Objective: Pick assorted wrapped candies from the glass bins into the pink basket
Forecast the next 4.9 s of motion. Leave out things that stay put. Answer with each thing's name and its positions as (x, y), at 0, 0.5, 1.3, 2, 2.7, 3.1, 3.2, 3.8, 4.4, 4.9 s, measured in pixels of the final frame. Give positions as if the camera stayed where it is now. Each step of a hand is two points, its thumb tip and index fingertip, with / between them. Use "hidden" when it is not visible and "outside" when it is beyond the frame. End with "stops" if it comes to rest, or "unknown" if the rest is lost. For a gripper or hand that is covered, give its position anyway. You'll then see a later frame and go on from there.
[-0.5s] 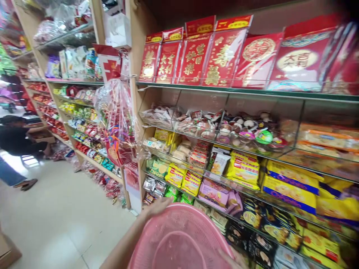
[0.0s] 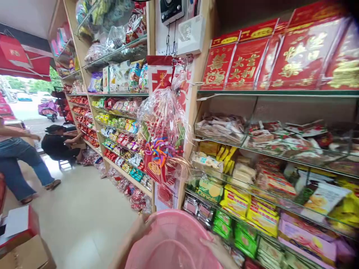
pink plastic basket: (173, 245) (180, 232) (251, 245) (224, 222) (218, 215) (218, 215) (220, 215) (216, 227) (219, 242) (218, 235)
clear-wrapped brown candy: hidden hidden hidden hidden hidden hidden (235, 120) (250, 128) (219, 211) (218, 209)
right hand: (202, 240)/(199, 235) (207, 232)/(205, 227) (316, 268)/(300, 257) (265, 246)/(257, 238) (251, 126)/(248, 124) (237, 128)/(236, 125) (238, 128)/(237, 125) (241, 139)/(240, 138) (220, 218)/(213, 215) (227, 201)/(225, 199)

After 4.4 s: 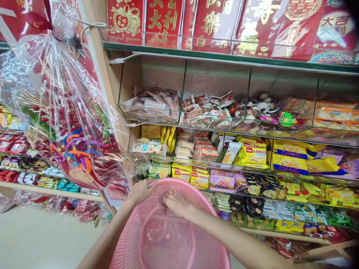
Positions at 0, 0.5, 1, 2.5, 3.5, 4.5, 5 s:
pink plastic basket: (168, 228) (166, 224) (161, 215) (165, 213) (168, 219) (167, 228) (163, 230)
clear-wrapped brown candy: (165, 199) (159, 205) (159, 205) (159, 205) (159, 205) hidden hidden
clear-wrapped brown candy: hidden hidden hidden hidden (176, 172) (157, 220) (154, 214)
left hand: (158, 181)/(153, 188) (156, 179)/(151, 188) (157, 180)/(150, 189) (157, 178)/(152, 185) (163, 176)/(158, 182) (164, 179)/(157, 187) (161, 182)/(156, 188)
right hand: (168, 203)/(163, 202) (171, 186)/(169, 184) (170, 185)/(168, 182) unknown

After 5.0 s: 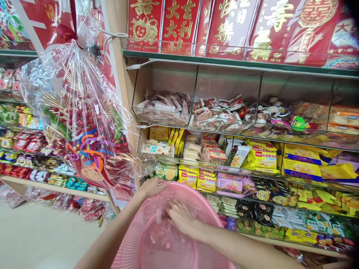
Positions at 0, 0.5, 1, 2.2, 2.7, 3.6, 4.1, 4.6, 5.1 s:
pink plastic basket: (171, 230) (170, 210) (174, 204) (174, 209) (174, 210) (174, 229) (172, 219) (175, 209) (170, 210)
clear-wrapped brown candy: hidden hidden hidden (171, 89) (174, 94) (167, 212) (165, 214) stops
clear-wrapped brown candy: hidden hidden hidden hidden hidden hidden hidden (163, 101) (159, 94)
left hand: (169, 182)/(163, 188) (167, 181)/(164, 188) (165, 178)/(161, 186) (166, 178)/(162, 185) (166, 179)/(161, 186) (169, 180)/(162, 188) (164, 185)/(160, 189) (165, 180)/(160, 189) (161, 181)/(155, 191)
right hand: (168, 219)/(168, 214) (163, 203)/(165, 198) (168, 101)/(169, 99) (171, 91)/(172, 85) (173, 86)/(175, 80) (167, 211)/(164, 206) (159, 200)/(160, 194) (163, 105)/(163, 103) (162, 94)/(161, 96)

